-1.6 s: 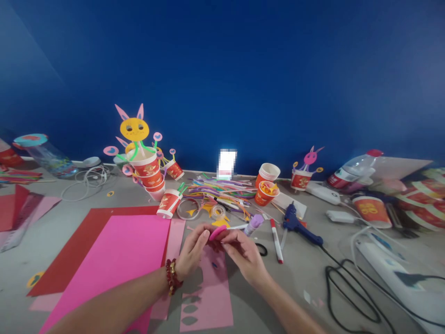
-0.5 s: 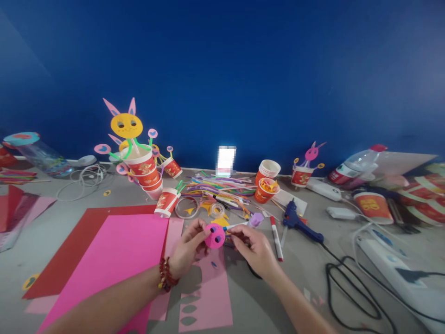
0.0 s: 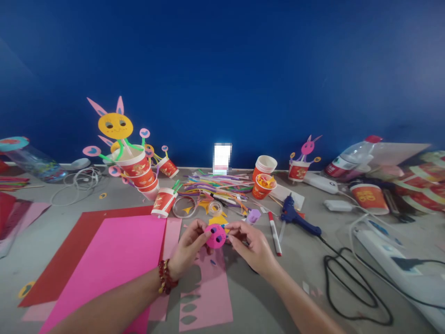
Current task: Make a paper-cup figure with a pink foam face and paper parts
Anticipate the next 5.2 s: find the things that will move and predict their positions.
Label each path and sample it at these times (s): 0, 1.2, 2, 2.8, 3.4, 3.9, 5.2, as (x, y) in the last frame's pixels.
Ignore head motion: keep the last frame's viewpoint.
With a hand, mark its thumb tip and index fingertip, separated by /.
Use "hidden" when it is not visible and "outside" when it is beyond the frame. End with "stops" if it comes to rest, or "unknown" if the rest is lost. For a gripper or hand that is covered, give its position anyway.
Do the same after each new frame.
round pink foam face: (216, 237) (217, 236) (220, 251) (220, 251) (220, 251) (220, 251) (218, 240)
small pink paper ear: (228, 237) (230, 235) (234, 251) (235, 256) (236, 254) (236, 254) (228, 231)
left hand: (212, 230)/(206, 232) (212, 232)/(207, 235) (208, 251)/(214, 252) (208, 252)/(215, 251) (209, 252)/(214, 251) (208, 251)/(214, 252) (215, 239)/(209, 240)
right hand: (231, 236)/(225, 228) (231, 233)/(230, 224) (235, 249)/(234, 248) (238, 253)/(234, 256) (235, 253)/(232, 253) (235, 254)/(232, 256) (228, 236)/(229, 233)

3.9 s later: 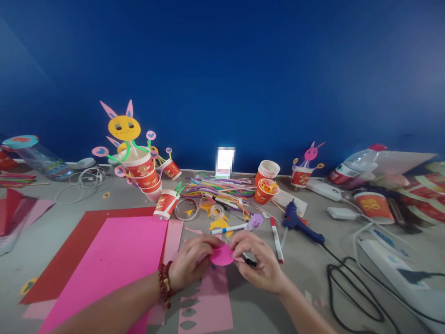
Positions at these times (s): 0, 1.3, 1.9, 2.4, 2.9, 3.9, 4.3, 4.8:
round pink foam face: (222, 255) (220, 244) (221, 246) (221, 245) (204, 222) (210, 229) (215, 243) (218, 252)
small pink paper ear: (238, 259) (230, 235) (230, 238) (231, 237) (212, 210) (220, 220) (229, 243) (232, 258)
small pink paper ear: (214, 267) (214, 267) (214, 267) (214, 267) (214, 267) (218, 266) (235, 235) (226, 238)
left hand: (210, 255)/(216, 256) (217, 243)/(211, 244) (219, 244)/(212, 245) (219, 244)/(212, 246) (203, 223)/(197, 226) (208, 228)/(203, 232) (212, 236)/(208, 238) (216, 244)/(212, 244)
right hand: (237, 259)/(234, 261) (231, 240)/(231, 237) (230, 240)/(232, 241) (230, 238)/(231, 241) (219, 254)/(219, 258) (225, 264)/(220, 270) (239, 237)/(233, 232) (235, 245)/(227, 236)

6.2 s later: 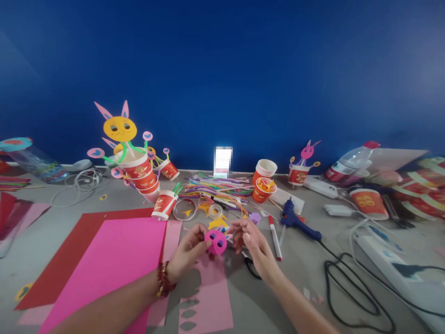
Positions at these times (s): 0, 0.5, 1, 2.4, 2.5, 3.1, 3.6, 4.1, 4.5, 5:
left hand: (214, 239)/(207, 239) (213, 239)/(215, 240) (213, 236)/(213, 241) (210, 233)/(208, 235) (210, 232)/(208, 234) (211, 232)/(208, 234) (211, 233)/(210, 234) (210, 233)/(210, 233) (206, 231)/(208, 229) (212, 237)/(212, 234)
right hand: (242, 232)/(232, 225) (222, 249)/(228, 257) (222, 252)/(227, 258) (224, 254)/(230, 258) stops

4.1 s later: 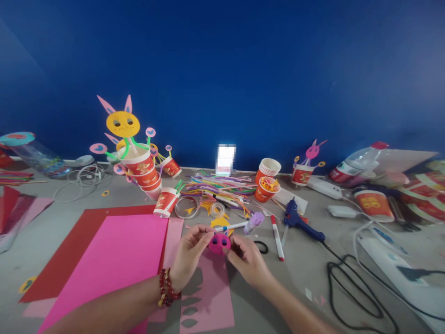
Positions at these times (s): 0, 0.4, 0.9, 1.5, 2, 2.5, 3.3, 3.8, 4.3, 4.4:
round pink foam face: (219, 244) (220, 244) (221, 245) (220, 246) (220, 246) (218, 248) stops
left hand: (213, 232)/(212, 231) (208, 230)/(211, 227) (215, 235)/(215, 233) (216, 236)/(215, 237) (217, 235)/(215, 236) (220, 241)/(216, 246) (223, 247)/(218, 249) stops

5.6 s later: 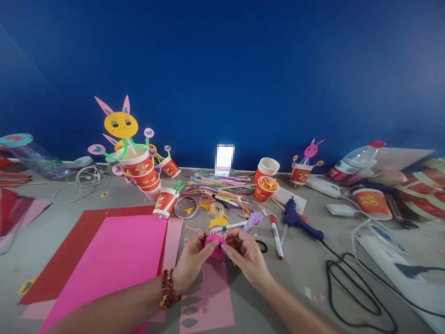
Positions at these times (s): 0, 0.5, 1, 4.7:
round pink foam face: (216, 247) (220, 241) (220, 241) (194, 236)
small pink paper ear: hidden (230, 231) (229, 227) (188, 230)
small pink paper ear: hidden (215, 225) (215, 226) (198, 223)
left hand: (218, 239)/(215, 243) (207, 229)/(208, 237) (206, 223)/(201, 238) (203, 223)/(208, 232)
right hand: (223, 243)/(225, 242) (228, 240)/(232, 235) (230, 241)/(234, 237) unknown

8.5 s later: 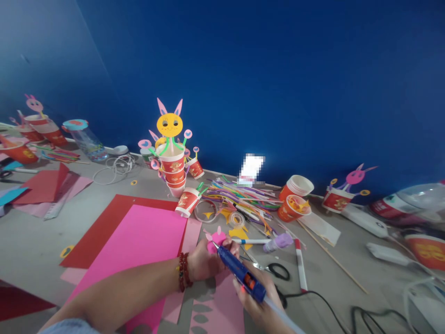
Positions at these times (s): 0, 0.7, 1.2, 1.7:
small pink paper ear: (209, 237) (209, 237) (209, 238) (217, 240)
blue hot glue gun: (241, 272) (309, 290) (341, 246) (328, 248)
right hand: (233, 279)/(233, 276) (292, 296)/(273, 279) (345, 252)/(343, 248) (340, 260)/(338, 248)

